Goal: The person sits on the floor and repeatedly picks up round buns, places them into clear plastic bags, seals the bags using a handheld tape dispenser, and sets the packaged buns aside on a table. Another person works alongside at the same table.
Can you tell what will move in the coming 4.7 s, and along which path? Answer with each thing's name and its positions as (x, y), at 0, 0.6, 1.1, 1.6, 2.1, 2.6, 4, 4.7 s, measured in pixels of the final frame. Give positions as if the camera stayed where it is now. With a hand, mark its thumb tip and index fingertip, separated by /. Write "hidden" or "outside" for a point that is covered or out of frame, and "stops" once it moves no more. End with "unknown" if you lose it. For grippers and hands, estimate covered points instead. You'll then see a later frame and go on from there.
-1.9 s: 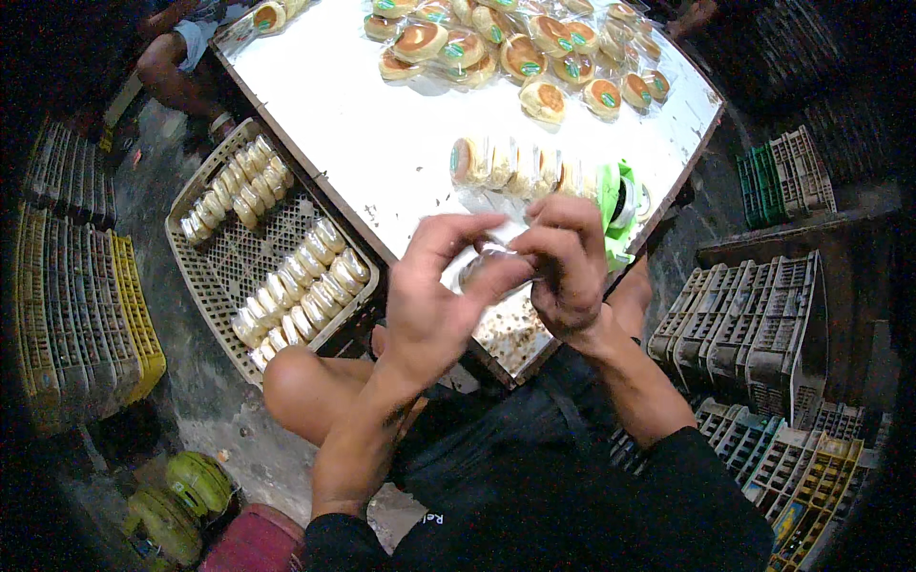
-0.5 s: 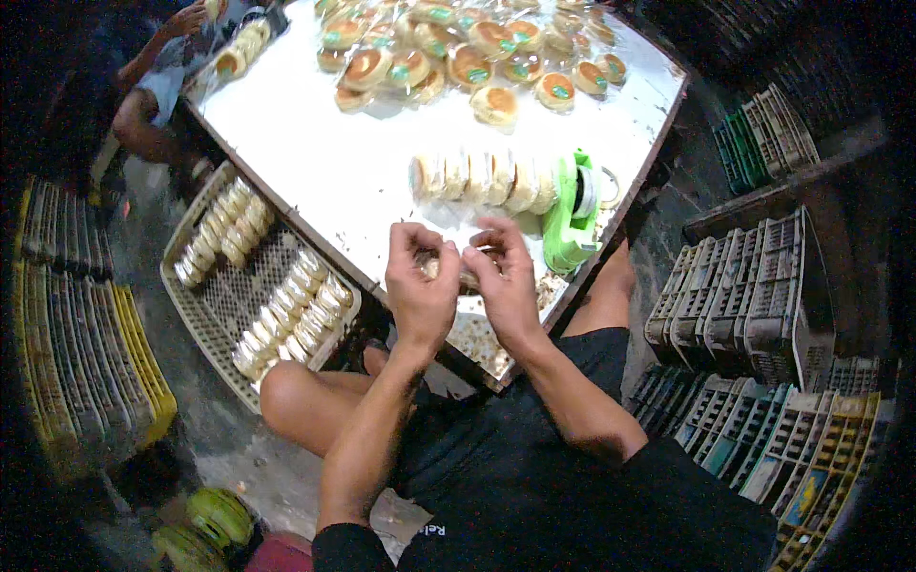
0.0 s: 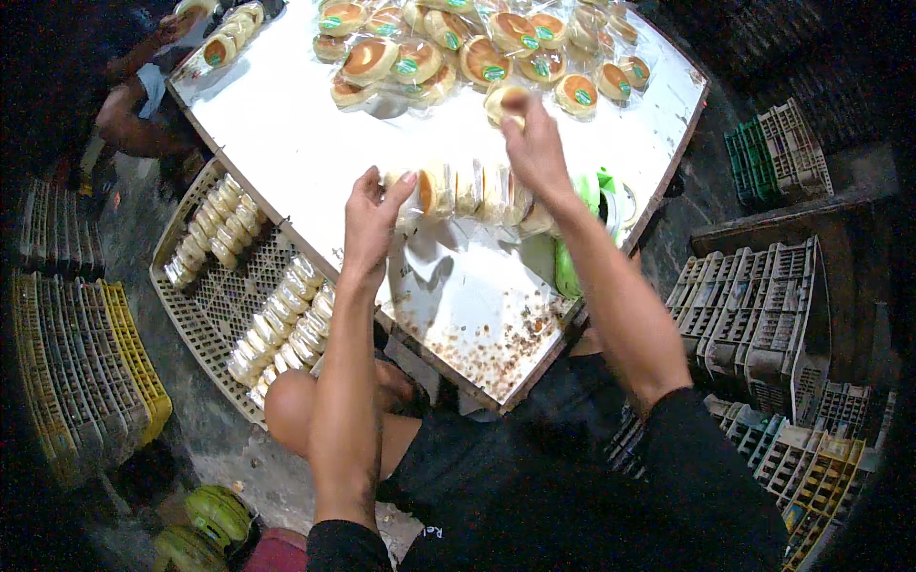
round bun in clear bag: (505, 104) (422, 142) (426, 269) (481, 359) (477, 310) (453, 310) (431, 349) (482, 332)
left hand: (407, 178)/(388, 171) (368, 174)/(398, 171) (359, 205)/(389, 209) (450, 289)/(466, 306) (382, 296)/(406, 277) (375, 291)/(396, 266) (433, 307)/(423, 290) (464, 307)/(447, 284)
right hand: (507, 126)/(513, 108) (467, 192)/(484, 127) (448, 289)/(487, 197) (512, 326)/(497, 318) (528, 318)/(523, 313) (509, 296)/(517, 291) (446, 337)/(448, 295) (491, 302)/(502, 288)

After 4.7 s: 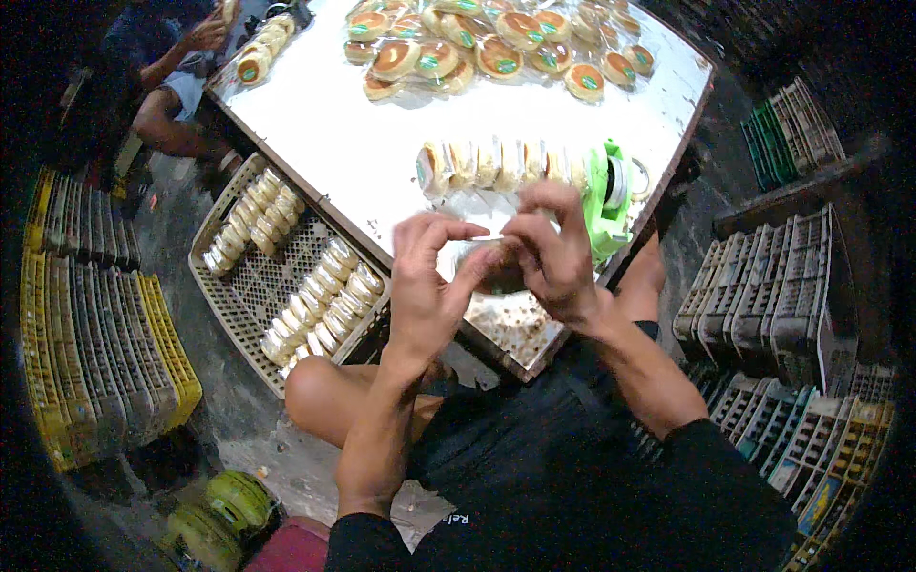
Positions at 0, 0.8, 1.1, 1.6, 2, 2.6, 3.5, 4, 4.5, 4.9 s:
round bun in clear bag: (494, 266) (502, 244) (488, 251) (408, 165) (410, 177) stops
round bun in clear bag: (395, 59) (395, 59) (395, 59) (395, 59) (389, 57) (472, 251) (481, 268) (465, 275) (478, 283) (467, 233)
left hand: (477, 245)/(461, 225) (476, 214)/(462, 212) (464, 219)/(452, 220) (404, 166)/(389, 154) (397, 156)/(354, 155) (416, 208)/(419, 197) (440, 223)/(459, 225) (444, 224)/(387, 179) (467, 228)/(421, 202) (456, 219)/(447, 223)
right hand: (501, 239)/(509, 224) (623, 231)/(622, 248) (503, 242)/(507, 237) (449, 128)/(464, 114) (390, 60)/(395, 69) (500, 225)/(501, 206) (483, 265)/(523, 197) (468, 240)/(466, 217) (493, 262)/(489, 237) (485, 216)/(492, 199)

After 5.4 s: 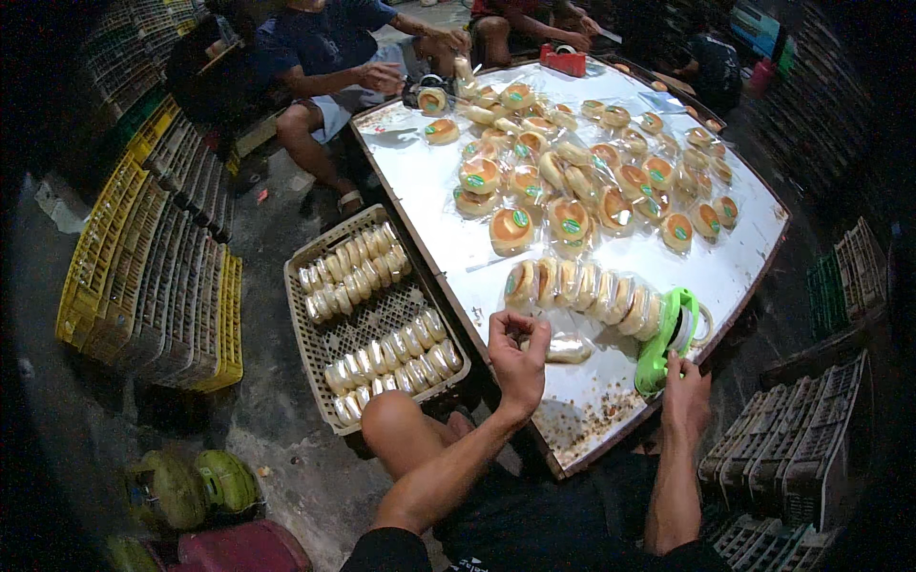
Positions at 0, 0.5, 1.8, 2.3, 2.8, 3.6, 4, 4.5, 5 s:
round bun in clear bag: (565, 347) (554, 341) hidden (503, 282) stops
round bun in clear bag: (568, 219) (568, 219) (481, 266) (589, 328) (579, 357) (538, 290) (531, 313) (548, 350) (528, 339)
left hand: (543, 323)/(527, 322) (535, 312)/(513, 301) (450, 252)/(460, 255) (557, 334)/(550, 333) (555, 261)/(555, 283) (524, 263)/(523, 269) (527, 275)/(527, 271) (537, 298)/(543, 313) (523, 297)/(522, 291)
right hand: (675, 355)/(677, 368) (627, 374)/(618, 382) (501, 265)/(526, 231) (628, 330)/(635, 331) (643, 291)/(639, 287) (536, 293)/(553, 265) (543, 302)/(553, 283) (567, 309)/(584, 291) (529, 333)/(540, 299)

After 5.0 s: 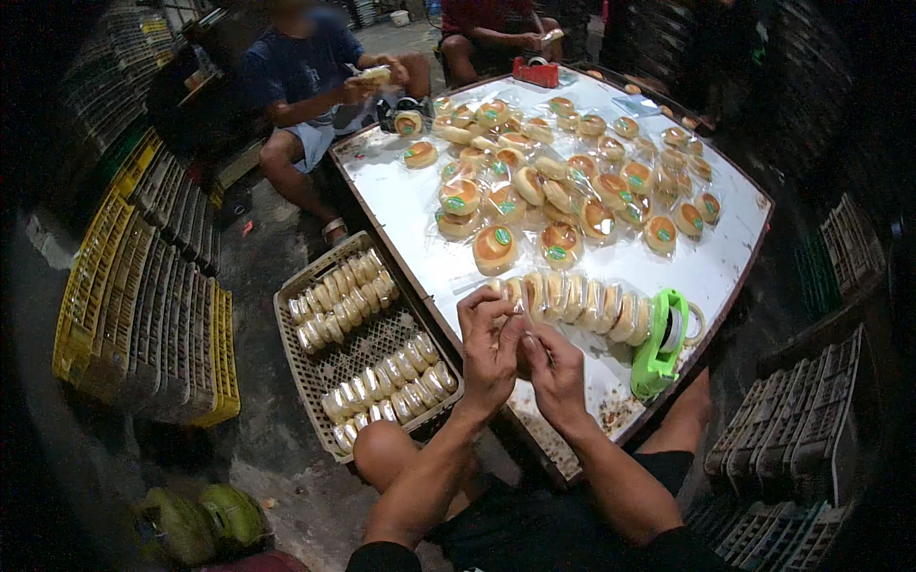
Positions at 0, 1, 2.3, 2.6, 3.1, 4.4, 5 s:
round bun in clear bag: (518, 357) (550, 343) (546, 383) (531, 362) (476, 313) (468, 320) (468, 320)
round bun in clear bag: hidden hidden (527, 195) (527, 195) (525, 188) (585, 398) (524, 359)
left hand: (511, 316)/(510, 310) (542, 332)/(537, 339) (550, 346)/(537, 346) (508, 315)/(500, 307) (480, 282)/(451, 284) (553, 337)/(553, 353) (531, 354)/(521, 347)
right hand: (520, 351)/(529, 316) (563, 338)/(568, 336) (572, 370)/(573, 371) (546, 350)/(538, 342) (521, 227)/(532, 213) (642, 334)/(630, 332) (530, 374)/(539, 330)

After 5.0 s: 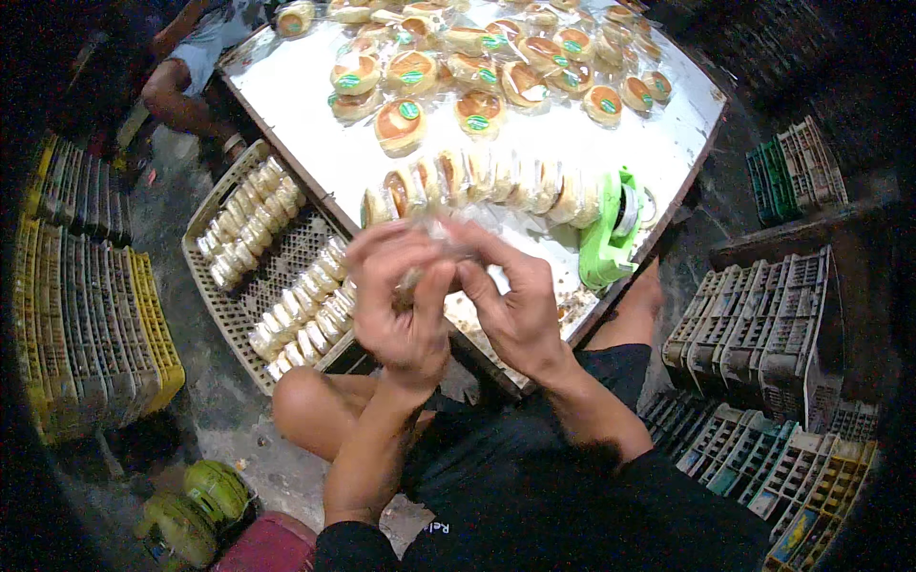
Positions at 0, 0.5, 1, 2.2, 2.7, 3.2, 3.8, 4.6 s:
round bun in clear bag: (451, 174) (451, 174) (451, 174) (451, 174) (451, 174) (451, 174) (448, 178) (263, 224)
round bun in clear bag: (426, 183) (426, 183) (426, 183) (426, 183) (426, 183) (426, 183) (424, 186) (255, 236)
round bun in clear bag: (402, 194) (402, 194) (402, 194) (402, 194) (402, 194) (402, 194) (400, 198) (245, 247)
round bun in clear bag: (376, 209) (376, 209) (376, 209) (376, 209) (376, 209) (376, 209) (375, 210) (235, 256)
round bun in clear bag: (426, 272) (455, 303) (496, 288) (498, 281) (501, 293) (501, 335) (349, 214) hidden
left hand: (444, 256)/(428, 246) (458, 261)/(390, 204) (470, 242)/(456, 249) (473, 230)/(452, 230) (492, 241)/(472, 237) (508, 288)/(487, 269) (386, 218)/(336, 186) (259, 259)/(234, 222)
right hand: (450, 279)/(455, 218) (478, 278)/(473, 254) (516, 249)/(530, 224) (605, 229)/(611, 236) (609, 278)/(602, 296) (509, 314)/(508, 316) (456, 206)/(452, 153) (276, 215)/(243, 208)

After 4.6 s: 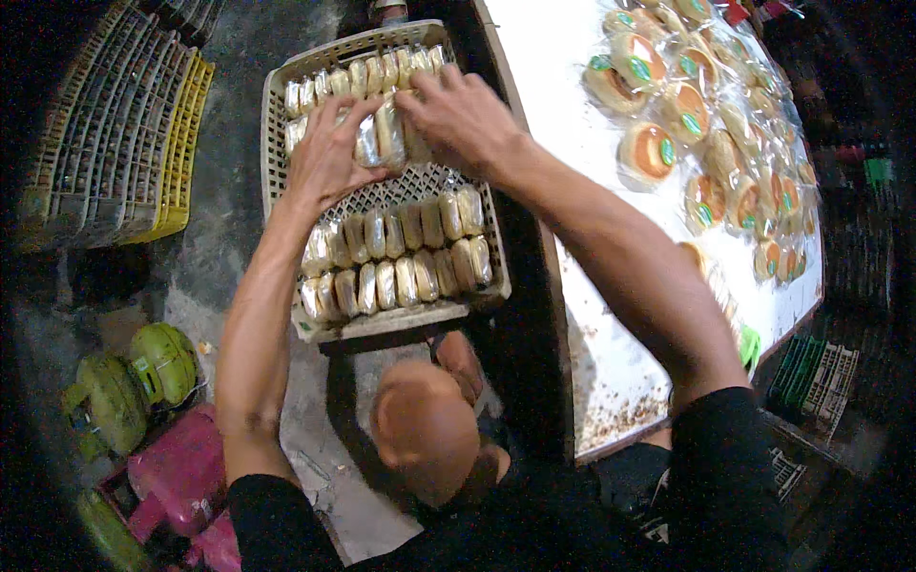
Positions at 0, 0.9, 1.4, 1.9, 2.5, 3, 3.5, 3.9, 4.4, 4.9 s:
round bun in clear bag: (638, 60) (637, 149) (738, 422) (696, 428) (676, 392) (681, 424) (699, 415) (687, 384) (678, 385) (674, 236)
left hand: (382, 169)/(379, 102) (634, 124)/(606, 127) (776, 411)/(770, 391) (751, 350)/(736, 342) (735, 383)/(731, 368) (711, 396)/(734, 325) (709, 385)/(704, 377) (706, 341)/(700, 330) (691, 346)/(686, 334) (699, 261)/(674, 230)
right hand: (440, 130)/(405, 93) (640, 198)/(646, 160) (772, 425)/(772, 417) (788, 426)/(784, 409) (695, 399)/(725, 353) (704, 400)/(720, 396) (736, 414)/(747, 395) (723, 378)/(708, 382) (692, 382)/(694, 369) (741, 264)/(749, 256)

